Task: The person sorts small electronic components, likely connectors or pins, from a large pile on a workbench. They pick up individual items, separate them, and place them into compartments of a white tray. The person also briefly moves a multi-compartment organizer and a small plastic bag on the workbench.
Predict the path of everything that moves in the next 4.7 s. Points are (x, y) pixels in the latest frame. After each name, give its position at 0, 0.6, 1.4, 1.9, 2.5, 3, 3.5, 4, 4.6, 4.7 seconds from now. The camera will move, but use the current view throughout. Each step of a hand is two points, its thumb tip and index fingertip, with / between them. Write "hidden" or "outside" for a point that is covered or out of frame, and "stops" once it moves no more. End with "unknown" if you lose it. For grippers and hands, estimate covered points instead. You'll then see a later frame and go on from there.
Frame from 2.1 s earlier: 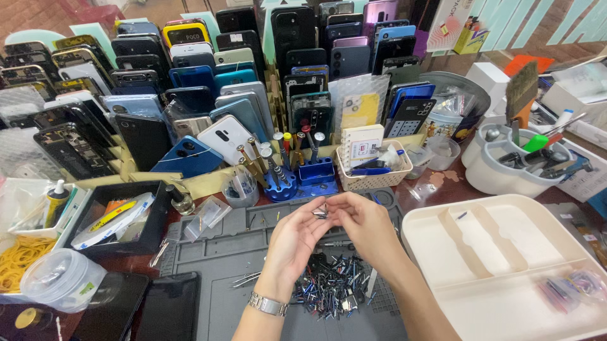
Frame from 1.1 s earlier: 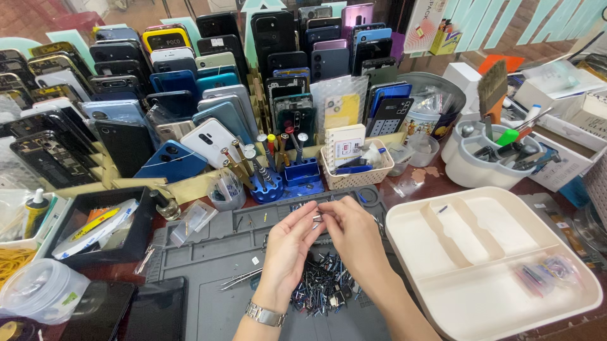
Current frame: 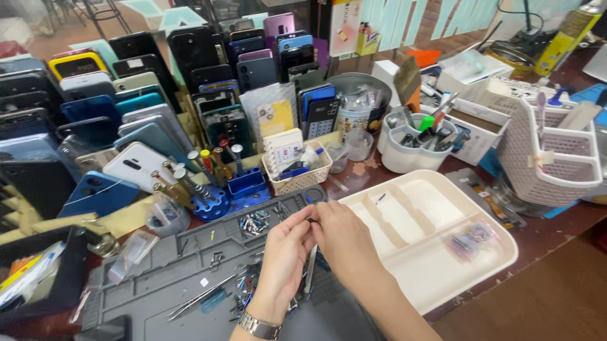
bunch of small dark phone side buttons: (311, 220) (374, 194) (354, 215) stops
few thin bluish phone side buttons: hidden hidden hidden hidden hidden hidden hidden (280, 203) (320, 198) (331, 198)
left hand: (306, 221)/(318, 208) (333, 195)/(350, 194) (324, 194)/(340, 189) (328, 192)/(342, 184) (270, 199)/(273, 196) (263, 206)/(265, 210) (264, 207)/(265, 211) (272, 205)/(273, 206) (314, 192)/(324, 189) (324, 189)/(334, 187)
right hand: (316, 227)/(319, 221) (375, 203)/(379, 203) (361, 206)/(357, 198) (365, 216)/(369, 208) (311, 208)/(311, 205) (279, 214)/(294, 205) (287, 211)/(291, 209) (286, 204)/(288, 200) (322, 203)/(320, 205) (336, 204)/(333, 205)

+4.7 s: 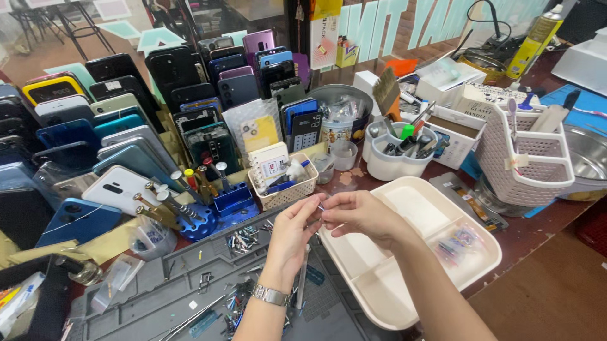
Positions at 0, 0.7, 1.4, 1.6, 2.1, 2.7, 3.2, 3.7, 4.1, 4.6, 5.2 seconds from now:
few thin bluish phone side buttons: (322, 208) (391, 205) (410, 194) (409, 196) (406, 200) (403, 206) stops
bunch of thin metallic phone side buttons: hidden hidden hidden hidden hidden (270, 228) (267, 226) (265, 216) stops
left hand: (314, 200)/(324, 197) (376, 196)/(390, 200) (377, 191)/(385, 193) (373, 195)/(378, 196) (347, 197)/(358, 194) (257, 224)/(257, 223) (254, 225)/(256, 225) (259, 218)/(264, 219) (261, 217)/(272, 213) (265, 219)/(274, 214) (269, 223)/(278, 215)
right hand: (326, 215)/(324, 216) (399, 198)/(391, 195) (413, 202)/(414, 185) (405, 206)/(404, 190) (368, 202)/(365, 198) (278, 232)/(280, 227) (277, 228)/(281, 222) (269, 221)/(280, 220) (272, 217)/(275, 215) (272, 228)/(277, 220) (274, 220)/(279, 217)

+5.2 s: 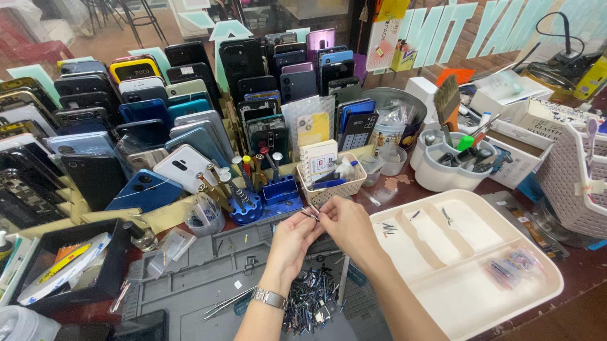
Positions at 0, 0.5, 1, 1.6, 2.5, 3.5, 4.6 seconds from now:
bunch of thin metallic phone side buttons: (311, 214) (316, 215) (317, 217) (345, 207) (456, 209) (451, 218) (451, 218)
left hand: (313, 217)/(322, 210) (318, 217)/(325, 211) (322, 222)/(325, 211) (341, 217)/(349, 211) (436, 206)/(441, 210) (444, 205)/(436, 184) (382, 199)/(386, 193)
right hand: (320, 214)/(324, 212) (328, 210)/(327, 206) (316, 218)/(315, 222) (342, 200)/(338, 204) (458, 198)/(449, 199) (461, 209)/(456, 200) (404, 205)/(405, 202)

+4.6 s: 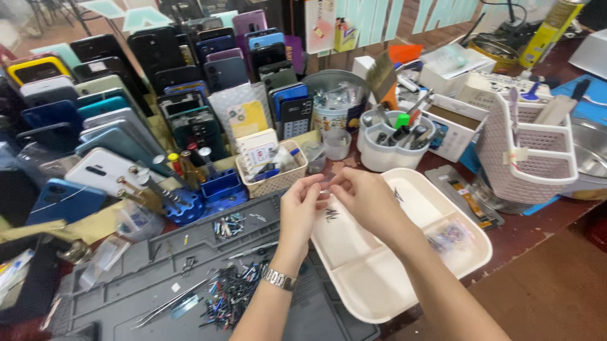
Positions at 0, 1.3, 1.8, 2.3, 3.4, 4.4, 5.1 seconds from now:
small pinch of silver phone side buttons: hidden (251, 205) (248, 204) (286, 190) hidden hidden hidden
left hand: (317, 184)/(323, 177) (230, 208)/(237, 203) (239, 203)/(247, 200) (282, 189)/(288, 188) (350, 183)/(359, 184) (237, 247)/(241, 242) (245, 247)/(248, 245)
right hand: (334, 189)/(337, 185) (258, 213)/(266, 211) (250, 202)/(255, 206) (287, 196)/(291, 197) (361, 188)/(369, 178) (268, 275)/(261, 276) (249, 255)/(249, 246)

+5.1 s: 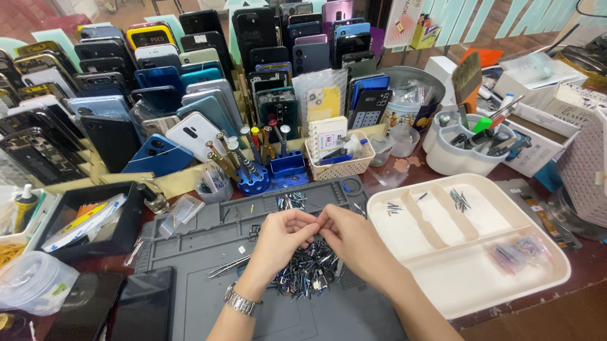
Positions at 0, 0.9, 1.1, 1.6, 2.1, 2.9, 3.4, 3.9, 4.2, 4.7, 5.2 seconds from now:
left hand: (318, 226)/(317, 225) (423, 192)/(421, 191) (450, 197)/(451, 195) (463, 217)/(461, 210) (350, 215)/(349, 204) (297, 242)/(298, 235) (302, 259)/(301, 247) (296, 259)/(297, 249) (294, 252)/(294, 247) (291, 246)/(294, 241) (291, 239)/(297, 232)
right hand: (323, 233)/(323, 225) (431, 203)/(434, 198) (469, 204)/(470, 201) (463, 213)/(465, 207) (365, 221)/(370, 214) (319, 264)/(313, 244) (312, 264)/(311, 251) (306, 261)/(309, 253) (315, 249)/(312, 243) (307, 255)/(308, 248) (305, 245)/(304, 240)

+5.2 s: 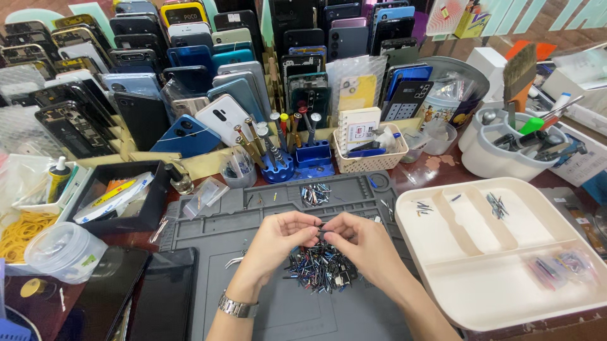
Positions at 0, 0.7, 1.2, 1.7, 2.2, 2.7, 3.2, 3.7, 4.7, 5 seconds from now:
small red phone side button: hidden hidden hidden hidden hidden (337, 235) (342, 244) (326, 238) (324, 242) (324, 243)
left hand: (314, 229)/(320, 223) (317, 234)/(316, 232) (306, 220)/(304, 214) (303, 219)/(301, 212) (297, 216)/(298, 210) (315, 236)/(314, 232) (319, 246)/(317, 241) (318, 230)/(322, 234) (303, 258)/(294, 258) (306, 257)/(295, 257)
right hand: (328, 237)/(327, 232) (343, 242)/(345, 240) (317, 262)/(319, 243) (326, 250)/(328, 244) (302, 245)/(308, 240) (332, 218)/(332, 219) (337, 232)/(335, 227) (331, 228)/(323, 223) (330, 229)/(323, 228) (330, 231)/(323, 229)

